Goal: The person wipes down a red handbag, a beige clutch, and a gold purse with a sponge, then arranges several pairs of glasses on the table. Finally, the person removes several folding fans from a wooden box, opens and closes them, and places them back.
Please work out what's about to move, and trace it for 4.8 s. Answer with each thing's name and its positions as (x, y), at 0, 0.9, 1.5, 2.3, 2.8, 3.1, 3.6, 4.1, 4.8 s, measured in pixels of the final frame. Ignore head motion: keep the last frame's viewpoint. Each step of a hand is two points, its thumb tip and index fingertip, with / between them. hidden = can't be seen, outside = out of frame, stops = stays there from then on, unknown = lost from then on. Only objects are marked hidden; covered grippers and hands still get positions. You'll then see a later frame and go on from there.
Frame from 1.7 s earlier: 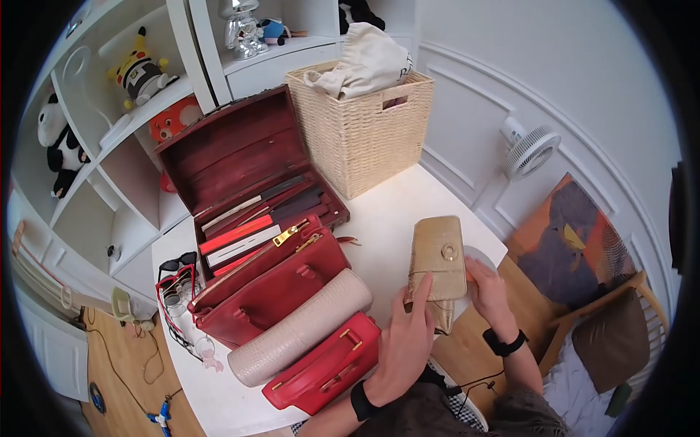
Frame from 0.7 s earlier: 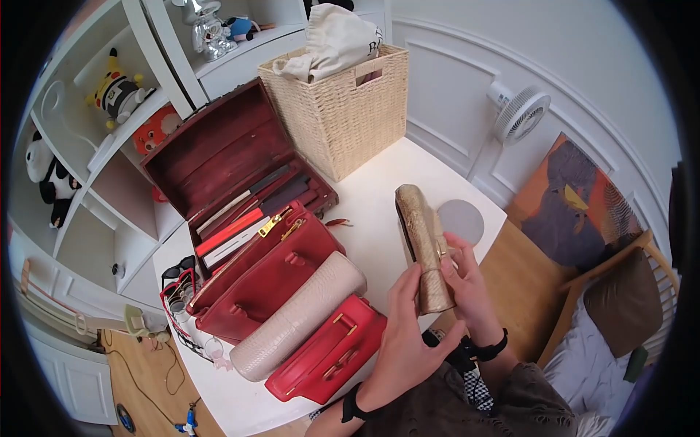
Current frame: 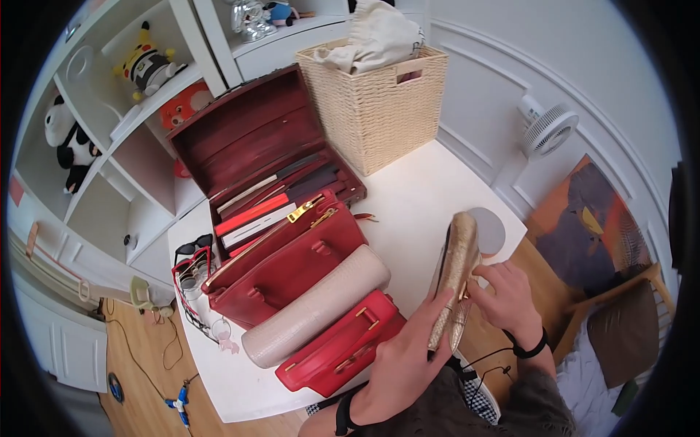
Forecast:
gold purse: (455, 279) (392, 392) (349, 398) (357, 397) (371, 390) (377, 385) (378, 379) stops
large dark red handbag: (285, 260) (285, 260) (279, 273) (255, 206) (432, 141) (442, 153) (412, 160) (415, 153) (415, 153)
beige clutch: (316, 306) (316, 306) (316, 306) (316, 306) (316, 306) (316, 306) (316, 306) (316, 306) (289, 256)
left hand: (448, 334)/(437, 289) outside outside/(323, 424) (323, 431)/(326, 414) (336, 424)/(346, 406) (345, 420)/(355, 400) (353, 410)/(355, 389) (347, 411)/(350, 387) (346, 409)/(348, 388)
right hand: (466, 300)/(472, 286) (444, 193)/(448, 185) (293, 259)/(282, 233) (292, 166)/(292, 139) (472, 113)/(478, 97) (470, 130)/(465, 116) (440, 133)/(426, 114) (354, 284)/(319, 247) (334, 258)/(313, 223)

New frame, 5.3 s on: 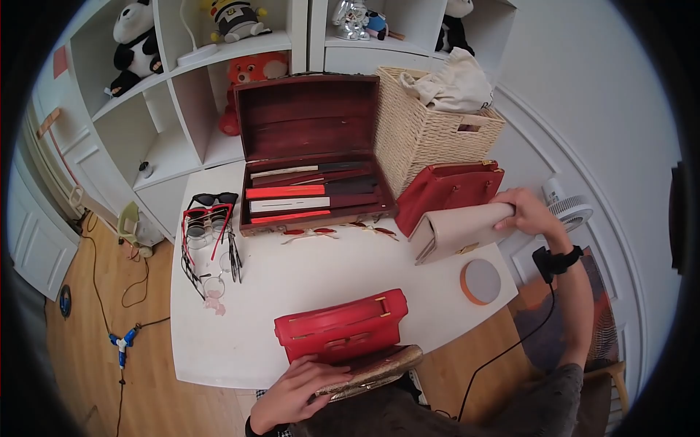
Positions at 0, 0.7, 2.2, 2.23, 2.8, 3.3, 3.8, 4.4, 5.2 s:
gold purse: (369, 370) (367, 365) (366, 348) (366, 348) (366, 348) (364, 350) (496, 308) (482, 294) (478, 300)
small bright red handbag: (341, 328) (341, 328) (341, 328) (341, 328) (341, 328) (363, 294) (446, 288) (472, 256) (471, 257)
round gray and orange sponge: (480, 282) (480, 282) (480, 282) (480, 282) (474, 313) (442, 358) (532, 320) (520, 302) (492, 329)
left hand: (333, 395)/(348, 374) (330, 392)/(348, 371) (333, 371)/(290, 337) (332, 372)/(285, 335) (312, 367)/(278, 305) (327, 316)/(318, 285) (416, 303)/(405, 284) (447, 280)/(436, 242) (429, 366)/(428, 325)
right hand: (497, 230)/(491, 209) (472, 241)/(448, 204) (485, 278)/(499, 249) (484, 282)/(497, 253) (483, 312)/(485, 297) (415, 349)/(409, 323) (524, 298)/(520, 286) (507, 284)/(504, 265) (519, 314)/(523, 295)

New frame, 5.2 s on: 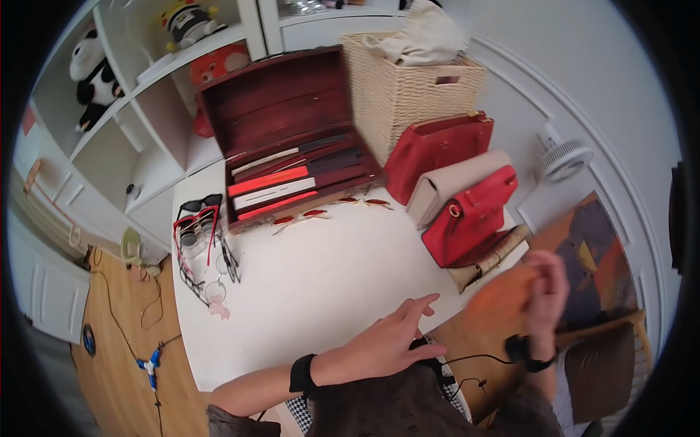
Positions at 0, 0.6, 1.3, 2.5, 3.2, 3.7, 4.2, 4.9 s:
round gray and orange sponge: (502, 297) (549, 226) (518, 237) stops
clear wire-rimmed glasses: (218, 281) (218, 281) (218, 281) (218, 281) (218, 281) (218, 281) (218, 281) (224, 309)
left hand: (439, 343)/(433, 298) (481, 294)/(474, 260) (474, 289)/(470, 253) (367, 243)/(363, 215) (307, 256)/(295, 231) (309, 260)/(294, 234) (207, 298)/(191, 288) (212, 329)/(213, 331)
right hand: (531, 277)/(533, 253) (558, 245)/(560, 225) (529, 265)/(524, 237) (389, 252)/(389, 227) (362, 199)/(364, 203) (362, 209)/(361, 197) (314, 246)/(310, 216) (307, 284)/(300, 256)

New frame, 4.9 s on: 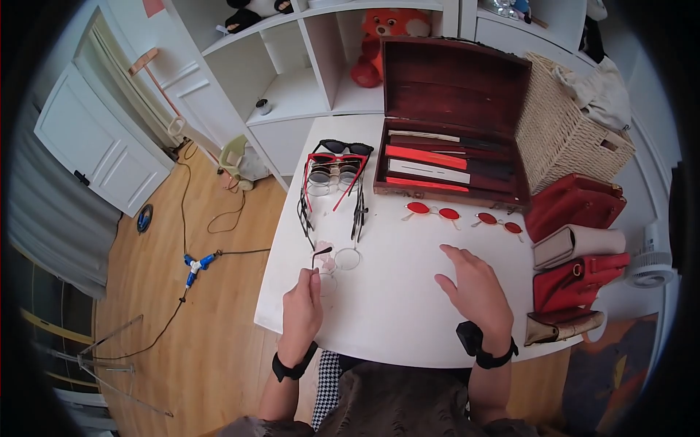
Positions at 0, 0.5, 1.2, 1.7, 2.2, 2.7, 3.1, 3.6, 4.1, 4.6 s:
clear wire-rimmed glasses: (335, 261) (391, 315) (430, 317) (457, 281) (505, 245) (507, 251) (516, 248) stops
left hand: (318, 277)/(315, 278) (343, 303)/(355, 309) (394, 326)/(396, 295) (422, 315)/(425, 297) (433, 259)/(441, 240) (420, 232)/(431, 210) (420, 240)/(429, 216) (443, 257)/(439, 224) (451, 258)/(444, 220) (384, 222)/(378, 217)
right hand: (444, 277)/(449, 248) (398, 328)/(412, 267) (436, 329)/(440, 310) (431, 294)/(454, 278) (486, 256)/(489, 258) (502, 240)/(498, 238) (509, 240)/(502, 229) (503, 238)/(501, 226) (502, 238)/(498, 222) (500, 232)/(499, 224)

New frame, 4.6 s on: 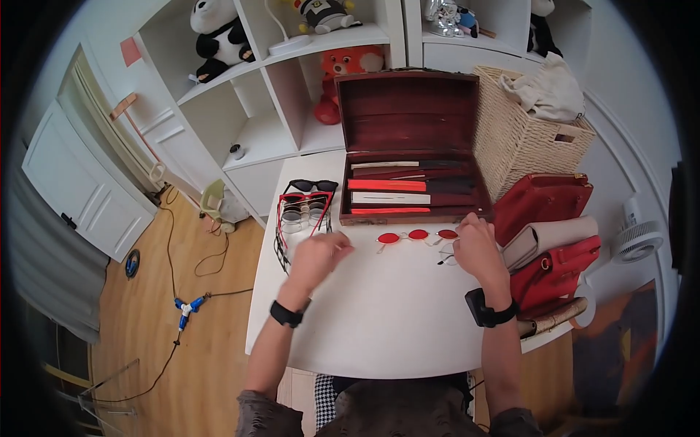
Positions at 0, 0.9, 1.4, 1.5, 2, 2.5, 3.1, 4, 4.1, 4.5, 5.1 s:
round clear wire-rimmed glasses: (302, 226) (312, 255) (293, 283) (286, 291) (257, 321) (346, 318) (369, 308) (391, 294) (388, 290) (401, 260) (404, 259)
left hand: (349, 249)/(343, 246) (303, 250)/(300, 252) (284, 283)/(285, 288) (280, 286)/(280, 292) (253, 320)/(253, 324) (337, 313)/(342, 314) (371, 313)/(370, 302) (377, 298)/(387, 291) (382, 296)/(387, 285) (393, 267)/(395, 257) (390, 274)/(395, 254)
right hand: (461, 243)/(459, 235) (450, 258)/(447, 244) (450, 265)/(448, 246) (444, 270)/(441, 250) (403, 298)/(401, 268) (381, 327)/(379, 294) (397, 310)/(401, 300) (392, 324)/(386, 310) (419, 293)/(415, 280) (467, 251)/(465, 249) (467, 249)/(462, 247)

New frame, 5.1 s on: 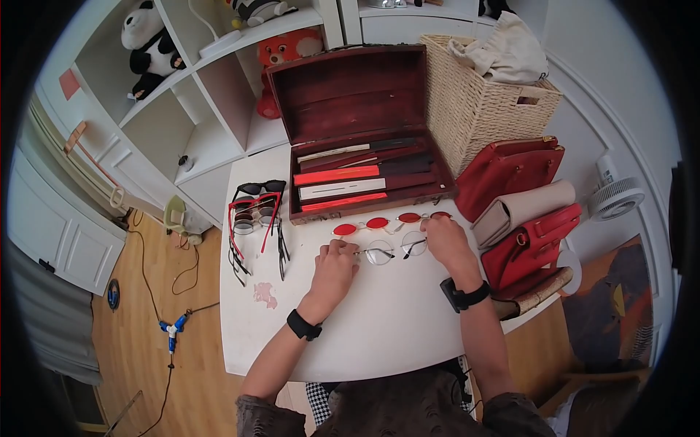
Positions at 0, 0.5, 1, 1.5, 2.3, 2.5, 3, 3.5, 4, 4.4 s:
nested bunch of red and black sunglasses: (257, 201) (257, 201) (257, 201) (257, 201) (256, 217) (257, 220) (256, 228) (256, 232) (251, 238) (250, 245)
thin metal-framed glasses: (255, 224) (255, 224) (255, 224) (256, 222) (261, 237) (265, 245) (262, 256) (261, 263) (260, 270) (259, 278)
left hand: (353, 270)/(354, 248) (320, 271)/(318, 258) (247, 233)/(248, 223) (253, 234)/(251, 220) (260, 255)/(262, 244) (261, 261)/(269, 244) (271, 269)/(274, 252) (268, 267)/(273, 259) (262, 276)/(270, 261) (267, 299)/(275, 276)
right hand: (433, 231)/(427, 229) (425, 233)/(424, 228) (393, 255)/(396, 246) (386, 264)/(388, 257) (385, 273)/(386, 265) (383, 276)/(384, 268) (365, 285)/(366, 275) (280, 295)/(299, 282) (289, 286)/(302, 282) (292, 282)/(302, 278)

